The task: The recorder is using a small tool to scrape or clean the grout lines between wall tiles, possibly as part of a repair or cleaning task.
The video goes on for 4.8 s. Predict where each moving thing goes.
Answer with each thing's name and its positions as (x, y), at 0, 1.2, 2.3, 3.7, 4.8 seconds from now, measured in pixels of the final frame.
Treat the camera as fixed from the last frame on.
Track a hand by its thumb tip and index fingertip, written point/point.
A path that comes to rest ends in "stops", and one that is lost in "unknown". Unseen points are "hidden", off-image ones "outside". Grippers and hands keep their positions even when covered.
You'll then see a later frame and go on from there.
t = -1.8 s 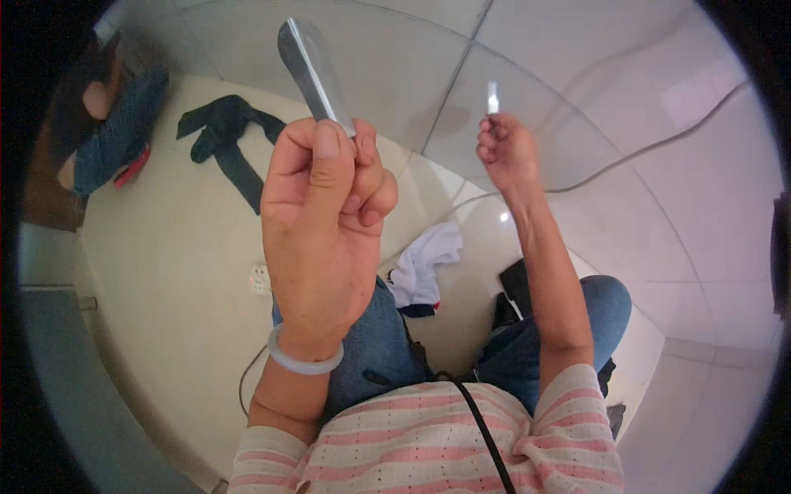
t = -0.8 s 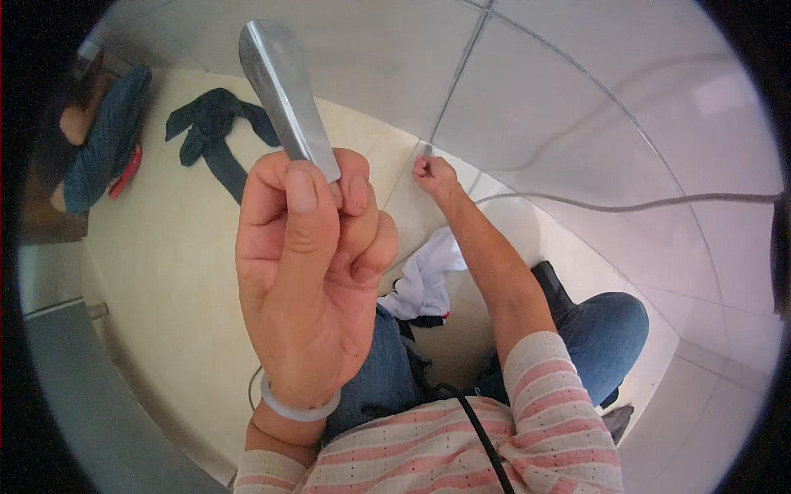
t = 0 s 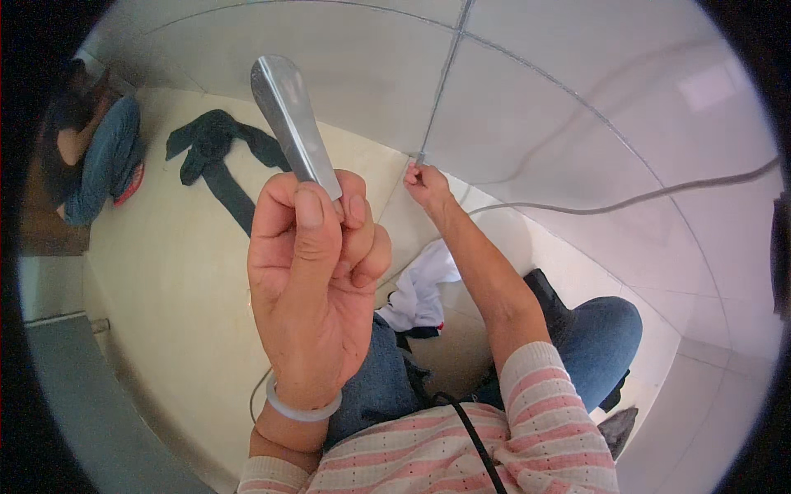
silver and blue curved scraper: (294, 123) (227, 193) (245, 170) (544, 160) (568, 250)
thin flat metal blade: (419, 162) (446, 75) (458, 126) (519, 192) hidden
ball-tipped metal rod: hidden hidden hidden (545, 155) (484, 146)
left hand: (306, 194)/(328, 198) (278, 277)/(299, 283) (293, 249)/(315, 262) (539, 254)/(536, 259) (460, 188)/(471, 167)
right hand: (413, 166)/(414, 164) (443, 82)/(439, 74) (460, 134)/(458, 137) (512, 201)/(506, 191) (569, 255)/(571, 258)

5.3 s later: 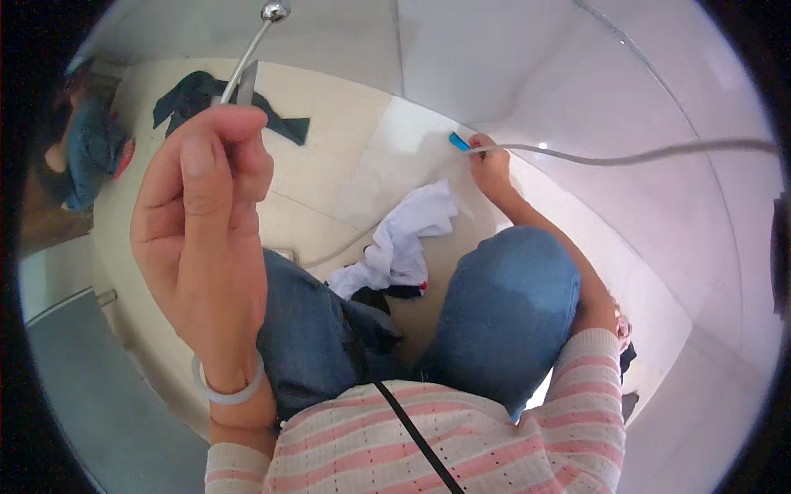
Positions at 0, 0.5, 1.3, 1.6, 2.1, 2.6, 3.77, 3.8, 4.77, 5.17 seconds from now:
silver and blue curved scraper: (460, 143) (417, 114) (476, 136) (518, 162) (572, 202) (611, 236) (537, 175) (542, 177) (564, 198) (533, 174)
thin flat metal blade: (246, 86) (238, 96) (315, 80) (358, 64) (406, 47) (366, 38) hidden hidden hidden hidden
ball-tipped metal rod: (247, 57) (235, 76) (310, 47) (348, 20) outside outside outside outside hidden hidden
left hand: (188, 139)/(236, 117) (182, 156)/(226, 135) (233, 130)/(281, 120) (268, 96)/(318, 93) (339, 57)/(371, 46) (297, 59)/(328, 38) (243, 69)/(255, 37) (234, 72)/(244, 37) (216, 91)/(212, 61) (248, 55)/(238, 46)
right hand: (475, 151)/(472, 143) (427, 120)/(424, 114) (489, 145)/(490, 141) (527, 170)/(533, 174) (578, 209)/(583, 215) (616, 241)/(618, 248) (553, 186)/(556, 184) (553, 186)/(555, 184) (568, 204)/(572, 207) (540, 180)/(543, 182)

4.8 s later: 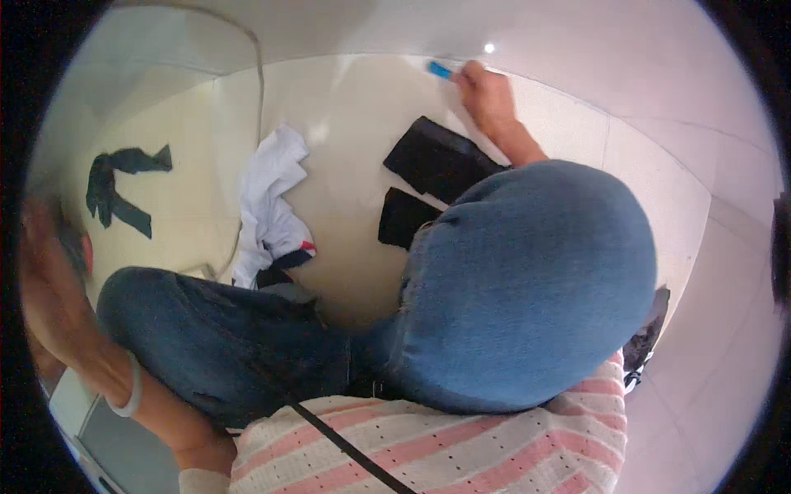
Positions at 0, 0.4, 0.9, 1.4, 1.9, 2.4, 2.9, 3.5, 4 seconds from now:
silver and blue curved scraper: (441, 72) (387, 65) (538, 92) (624, 129) (558, 95) hidden hidden hidden hidden
right hand: (450, 76)/(460, 77) (401, 67)/(408, 67) (550, 99)/(558, 106) (633, 141)/(635, 148) (577, 95)/(586, 104) unknown

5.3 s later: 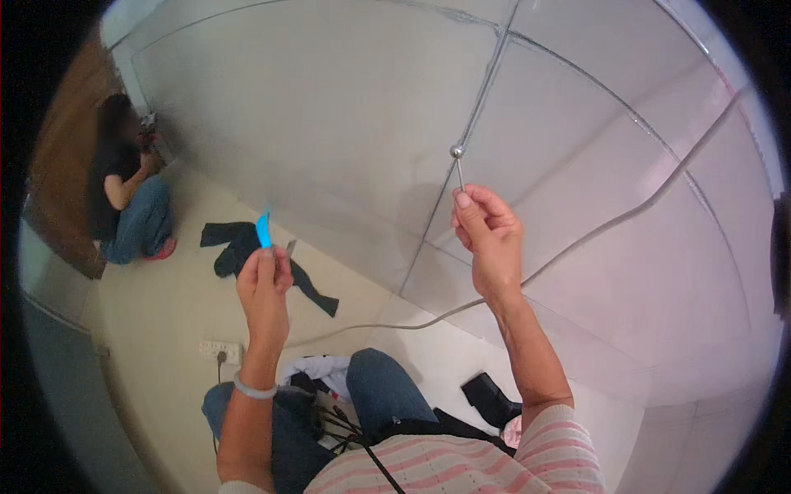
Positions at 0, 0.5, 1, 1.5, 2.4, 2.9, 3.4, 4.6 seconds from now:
silver and blue curved scraper: (265, 231) (235, 223) (231, 220) (226, 222) (215, 225) stops
thin flat metal blade: (289, 249) (257, 238) (254, 236) (248, 239) (238, 244) (236, 239) stops
ball-tipped metal rod: (460, 178) (416, 136) (419, 137) (413, 118) (412, 97) (407, 37) (396, 14) (432, 16)
left hand: (268, 251)/(282, 256) (236, 239)/(249, 245) (231, 237)/(245, 242) unknown
right hand: (463, 193)/(456, 191) (414, 151)/(407, 151) (413, 149)/(407, 149) (407, 135)/(404, 135) (409, 110)/(403, 115) (402, 47)/(401, 53) (394, 20)/(393, 31) (425, 27)/(429, 36)

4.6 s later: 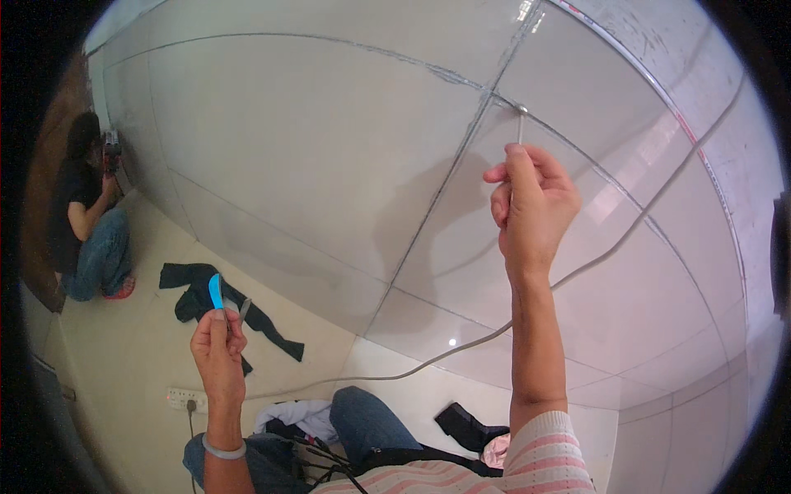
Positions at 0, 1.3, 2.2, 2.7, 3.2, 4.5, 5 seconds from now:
ball-tipped metal rod: (520, 133) (427, 235) (418, 256) (429, 228) (440, 233) (458, 183) (482, 204)
right hand: (515, 146)/(508, 149) (424, 245)/(416, 247) (416, 269)/(408, 266) (427, 242)/(418, 241) (438, 249)/(428, 245) (455, 200)/(444, 197) (481, 221)/(467, 217)

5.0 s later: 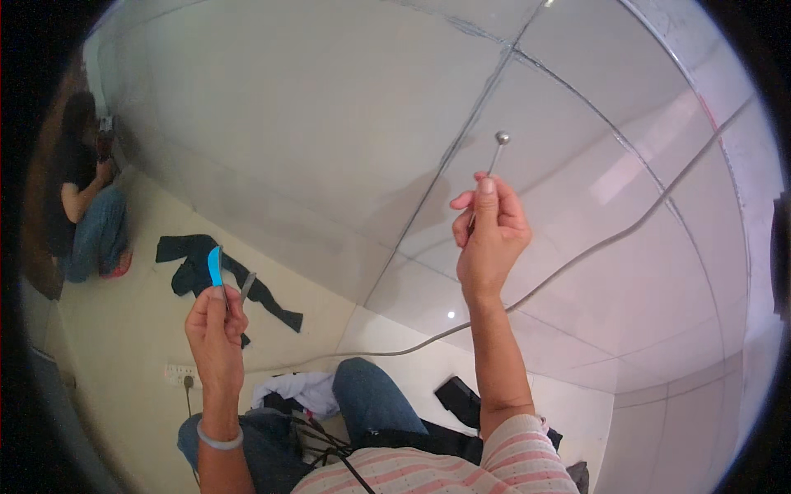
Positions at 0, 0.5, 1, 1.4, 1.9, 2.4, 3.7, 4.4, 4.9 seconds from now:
silver and blue curved scraper: (215, 267) (211, 278) (207, 288) (202, 283) (197, 283) (200, 271) (227, 254) (279, 221) (353, 227)
thin flat metal blade: (247, 287) (242, 297) (237, 306) (234, 300) (229, 300) (231, 289) (257, 276) (304, 246) (378, 246)
ball-tipped metal rod: (493, 163) (426, 217) (423, 215) (449, 162) (495, 87) (516, 72) (562, 101) (605, 149) (561, 173)
right hand: (492, 181)/(476, 177) (425, 231)/(415, 230) (422, 231)/(411, 227) (444, 181)/(432, 179) (492, 105)/(474, 105) (523, 94)/(517, 95) (574, 126)/(575, 128) (614, 166)/(614, 172) (566, 194)/(566, 195)

